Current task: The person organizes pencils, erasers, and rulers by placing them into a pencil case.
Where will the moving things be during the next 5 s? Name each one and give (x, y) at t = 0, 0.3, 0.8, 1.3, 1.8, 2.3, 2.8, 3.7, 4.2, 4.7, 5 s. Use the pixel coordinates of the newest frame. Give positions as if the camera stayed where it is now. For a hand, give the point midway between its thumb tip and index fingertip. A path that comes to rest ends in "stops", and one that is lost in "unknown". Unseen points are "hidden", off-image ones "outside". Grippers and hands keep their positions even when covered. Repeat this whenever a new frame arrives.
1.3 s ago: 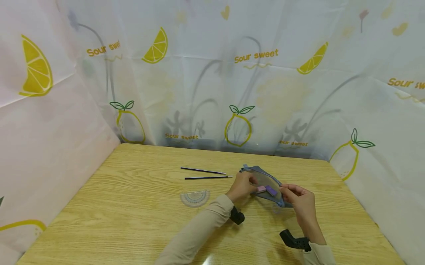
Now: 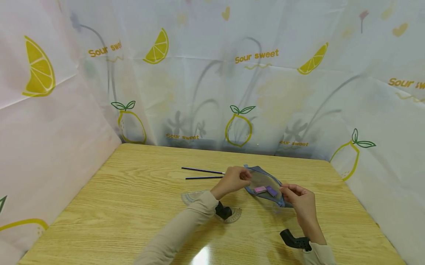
frosted plastic protractor: (191, 197) (191, 197) (191, 197) (191, 197) (191, 197) (191, 197) (191, 197) (199, 194) stops
left hand: (248, 182) (245, 183) (236, 184) (233, 184) (230, 185) (221, 186) (206, 185) (197, 199) stops

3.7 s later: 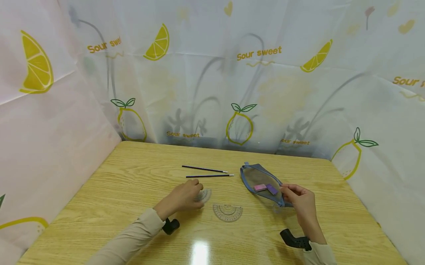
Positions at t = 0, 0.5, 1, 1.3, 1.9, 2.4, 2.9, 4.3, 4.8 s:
frosted plastic protractor: (203, 196) (201, 195) (202, 195) (202, 195) (202, 195) (199, 195) (199, 193) (215, 183) (225, 181)
left hand: (198, 198) (197, 200) (196, 200) (196, 199) (195, 199) (192, 199) (194, 195) (216, 184) (225, 182)

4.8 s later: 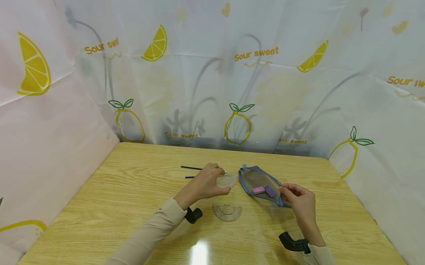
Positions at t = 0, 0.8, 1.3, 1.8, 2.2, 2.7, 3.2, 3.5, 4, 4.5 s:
frosted plastic protractor: (226, 180) (241, 182) (249, 184) (253, 184) (257, 186) (263, 189) (267, 191) (268, 192) (272, 193) (272, 193)
left hand: (224, 182) (238, 185) (246, 187) (249, 190) (254, 188) (259, 192) (262, 192) (263, 193) (267, 195) (266, 192)

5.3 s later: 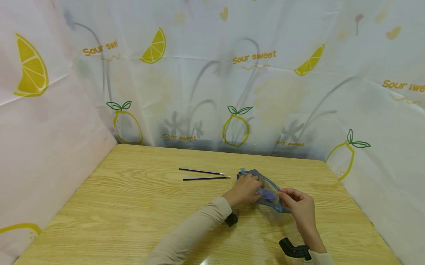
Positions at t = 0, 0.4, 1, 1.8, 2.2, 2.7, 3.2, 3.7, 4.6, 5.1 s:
left hand: (260, 192) (256, 190) (248, 186) (235, 191) (227, 193) (221, 196) (218, 203) (222, 211) (226, 218) (226, 218)

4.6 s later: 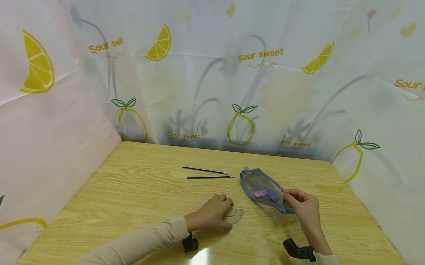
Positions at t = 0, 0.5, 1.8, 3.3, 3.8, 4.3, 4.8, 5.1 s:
clear protractor with dark markings: (233, 215) (234, 215) (232, 213) (237, 197) (244, 193) (253, 192) (259, 194) (262, 194)
left hand: (229, 218) (229, 218) (225, 216) (235, 200) (241, 197) (248, 196) (255, 197) (257, 198)

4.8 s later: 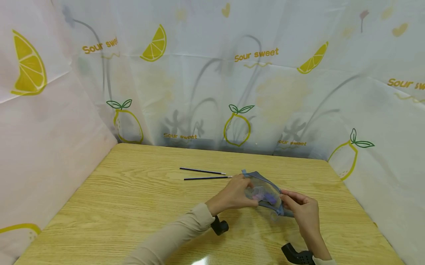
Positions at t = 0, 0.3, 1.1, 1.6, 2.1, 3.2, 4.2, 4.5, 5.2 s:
clear protractor with dark markings: (256, 194) (259, 194) (263, 195) (265, 196) (267, 196) (270, 198) (269, 197) (265, 197) (265, 197)
left hand: (253, 196) (254, 197) (259, 198) (260, 197) (263, 195) (265, 197) (260, 196) (256, 194) (246, 190)

